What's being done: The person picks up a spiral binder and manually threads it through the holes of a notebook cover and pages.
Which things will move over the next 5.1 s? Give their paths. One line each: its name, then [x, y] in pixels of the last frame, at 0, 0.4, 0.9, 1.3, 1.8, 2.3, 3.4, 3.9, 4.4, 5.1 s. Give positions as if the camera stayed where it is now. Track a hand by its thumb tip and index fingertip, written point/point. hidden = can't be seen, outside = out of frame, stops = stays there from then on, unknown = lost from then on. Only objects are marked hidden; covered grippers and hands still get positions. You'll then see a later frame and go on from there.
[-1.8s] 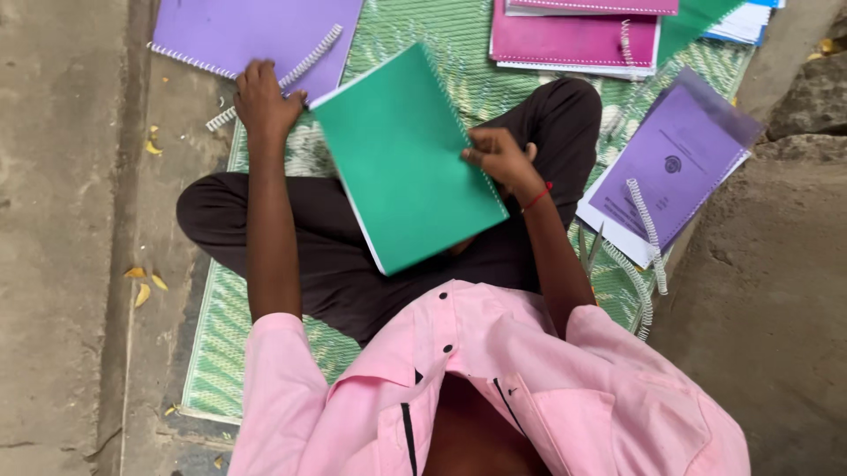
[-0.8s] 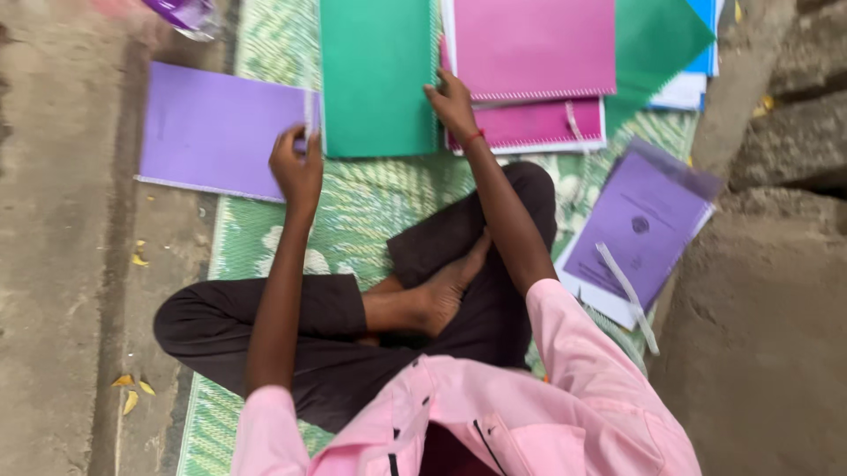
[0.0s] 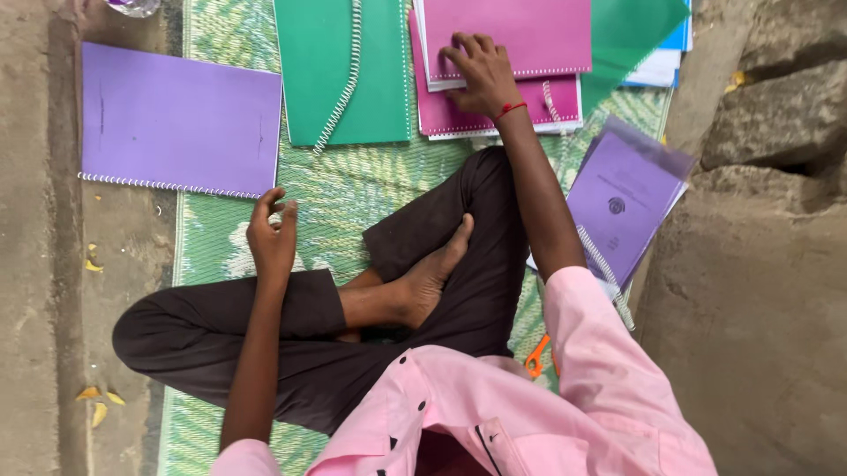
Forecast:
pink punched notebook: [510, 32] [498, 44] [484, 50] [521, 64] [480, 202] [448, 301] [377, 265] [376, 228] [379, 213] [357, 214]
left hand: [294, 204]/[281, 189] [306, 191]/[292, 175] [314, 194]/[301, 176] [307, 194]/[306, 181] [305, 190]/[337, 183] [392, 261]/[392, 239] [322, 205]/[293, 189] [315, 197]/[293, 180] [312, 213]/[280, 197] [325, 208]/[299, 190]
right hand: [454, 96]/[446, 54] [448, 70]/[428, 44] [445, 74]/[435, 39] [494, 56]/[491, 45] [489, 193]/[490, 175] [480, 308]/[475, 280] [403, 184]/[417, 151] [404, 177]/[404, 160] [413, 183]/[409, 171] [410, 183]/[407, 179]

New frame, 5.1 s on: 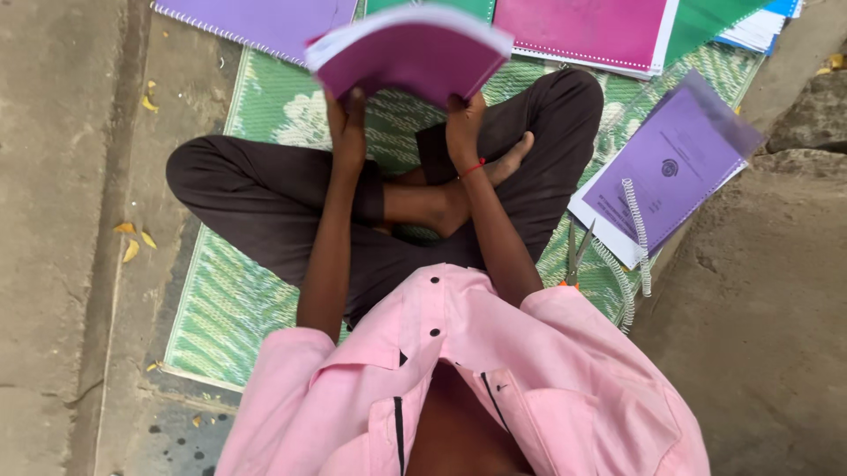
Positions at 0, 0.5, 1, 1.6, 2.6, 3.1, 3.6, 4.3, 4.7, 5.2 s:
pink punched notebook: [410, 56] [396, 105] [364, 71] [294, 194] [282, 226] [285, 226] [260, 198] [406, 65] stops
left hand: [357, 91]/[334, 65] [350, 116]/[320, 69] [320, 73]/[283, 53] [249, 218]/[238, 217] [240, 251]/[224, 252] [243, 249]/[226, 251] [248, 235]/[208, 230] [365, 92]/[361, 85] stops
right hand: [451, 89]/[450, 83] [459, 79]/[460, 60] [432, 83]/[435, 57] [372, 179]/[361, 166] [347, 206]/[342, 201] [352, 205]/[347, 203] [374, 172]/[373, 167] [455, 84]/[458, 55] [457, 80]/[470, 40] [465, 78]/[471, 40]

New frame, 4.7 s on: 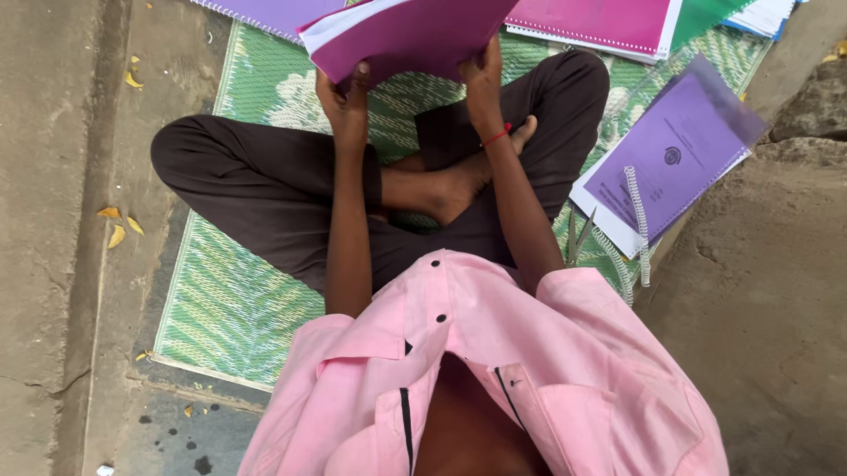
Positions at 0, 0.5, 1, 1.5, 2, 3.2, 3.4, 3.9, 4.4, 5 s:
pink punched notebook: [408, 34] [413, 37] [366, 34] [287, 209] [281, 224] stops
left hand: [363, 68]/[353, 52] [359, 72]/[354, 57] [332, 59]/[320, 46] [261, 261]/[261, 249] [322, 202]/[312, 179] [364, 195]/[360, 187] [373, 202]/[363, 190] stops
right hand: [461, 59]/[476, 15] [470, 57]/[478, 15] [473, 46]/[466, 14] [351, 181]/[332, 158] [338, 192]/[321, 179] [389, 208]/[371, 187] [389, 210]/[372, 191] [396, 216]/[375, 193] [399, 219]/[377, 195] [586, 215]/[586, 204]

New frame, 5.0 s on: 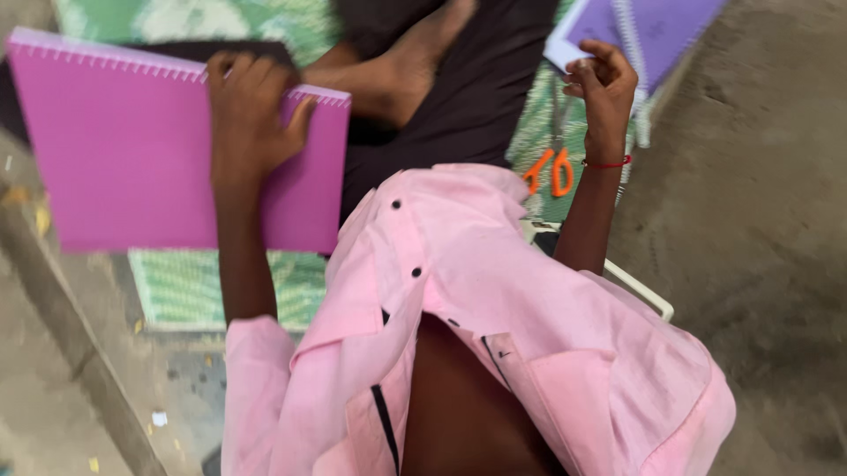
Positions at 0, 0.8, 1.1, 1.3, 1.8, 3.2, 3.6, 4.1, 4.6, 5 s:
pink punched notebook: [183, 148] [188, 153] [195, 163] [193, 162] [184, 165] [193, 183] [174, 165] [190, 159] [202, 167] [200, 166]
white spiral coil: [612, 141] [612, 141] [612, 141] [612, 141] [620, 120] [565, 89] [338, 109] [391, 133] [404, 126] [401, 124]
white spiral coil: [633, 53] [631, 92] [628, 111] [640, 107] hidden outside outside outside hidden hidden
left hand: [307, 101]/[287, 89] [325, 106]/[298, 83] [324, 102]/[294, 79] [326, 103]/[296, 85] [356, 112]/[330, 88] [335, 117]/[330, 82] [300, 68]/[289, 19] [328, 91]/[318, 47] [350, 106]/[339, 98] [343, 110]/[336, 92]
right hand: [586, 63]/[586, 45] [616, 33]/[626, 31] [617, 58]/[624, 62] [627, 115]/[639, 100] [586, 140]/[603, 127] [527, 59]/[525, 14] [374, 84]/[329, 35] [380, 68]/[365, 47] [387, 105]/[380, 87] [389, 104]/[381, 87]

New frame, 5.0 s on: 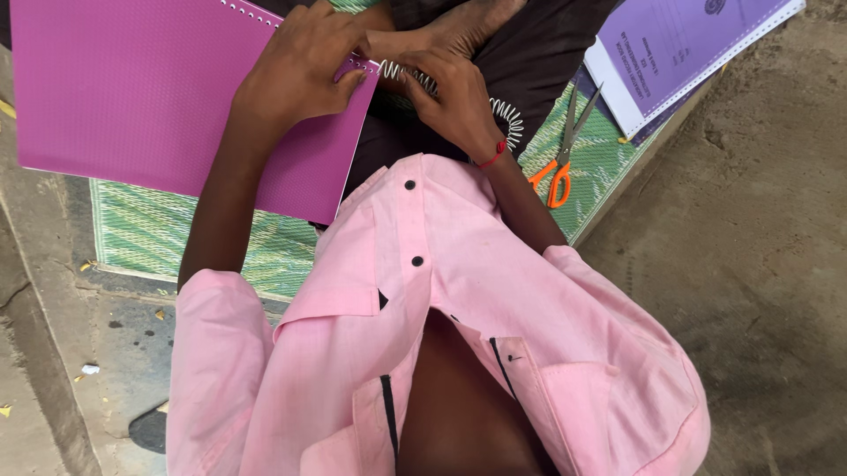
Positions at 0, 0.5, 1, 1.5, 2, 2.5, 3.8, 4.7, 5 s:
pink punched notebook: [189, 100] [183, 98] [189, 91] [190, 62] [191, 66] [191, 67] [193, 61] [203, 68] [197, 69]
white spiral coil: [457, 95] [459, 89] [455, 86] [459, 52] [463, 71] [457, 51] [459, 47] [460, 72] [445, 51]
left hand: [358, 75]/[356, 54] [376, 80]/[361, 61] [374, 80]/[368, 38] [368, 38]/outside [355, 31]/outside [368, 7]/outside [372, 33]/[369, 8] [366, 29]/outside [370, 15]/outside
right hand: [408, 80]/[403, 60] [395, 77]/[396, 52] [378, 73]/[383, 47] [383, 37]/[377, 5] [403, 28]/[398, 21] [388, 15]/[391, 5] [385, 27]/[396, 12] [396, 30]/[388, 26] [383, 29]/outside

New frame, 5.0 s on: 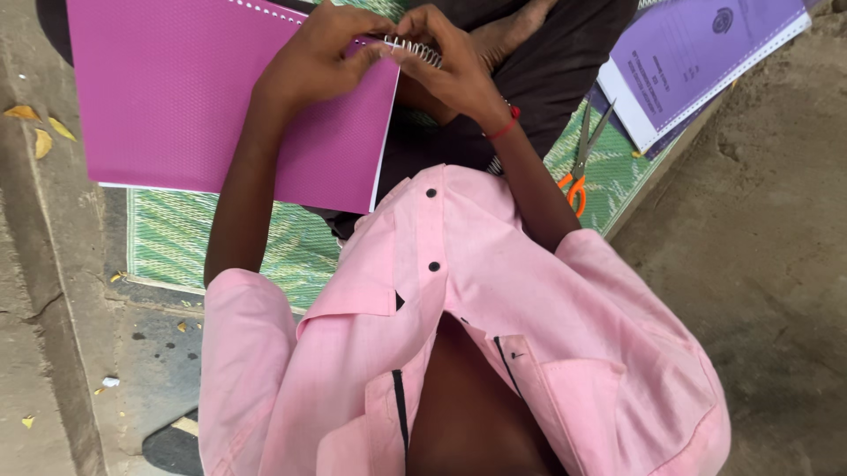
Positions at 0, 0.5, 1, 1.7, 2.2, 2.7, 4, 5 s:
pink punched notebook: [232, 98] [236, 96] [236, 93] [243, 95] [245, 91] [242, 93] [247, 97] [251, 96]
white spiral coil: [450, 73] [454, 69] [459, 81] [458, 82] [454, 75] [475, 86] [468, 117] [475, 117]
left hand: [385, 46]/[390, 27] [395, 35]/[394, 27] [396, 56]/[396, 30] [387, 45]/[380, 52] [385, 41]/[384, 45] [384, 50]/[388, 36] [399, 65]/[395, 45] [380, 49]/[391, 25]
right hand: [397, 58]/[401, 32] [405, 53]/[402, 35] [405, 53]/[398, 61] [401, 50]/[412, 44] [415, 65]/[400, 49] [401, 59]/[402, 49] [409, 64]/[409, 55] [418, 39]/[410, 55]

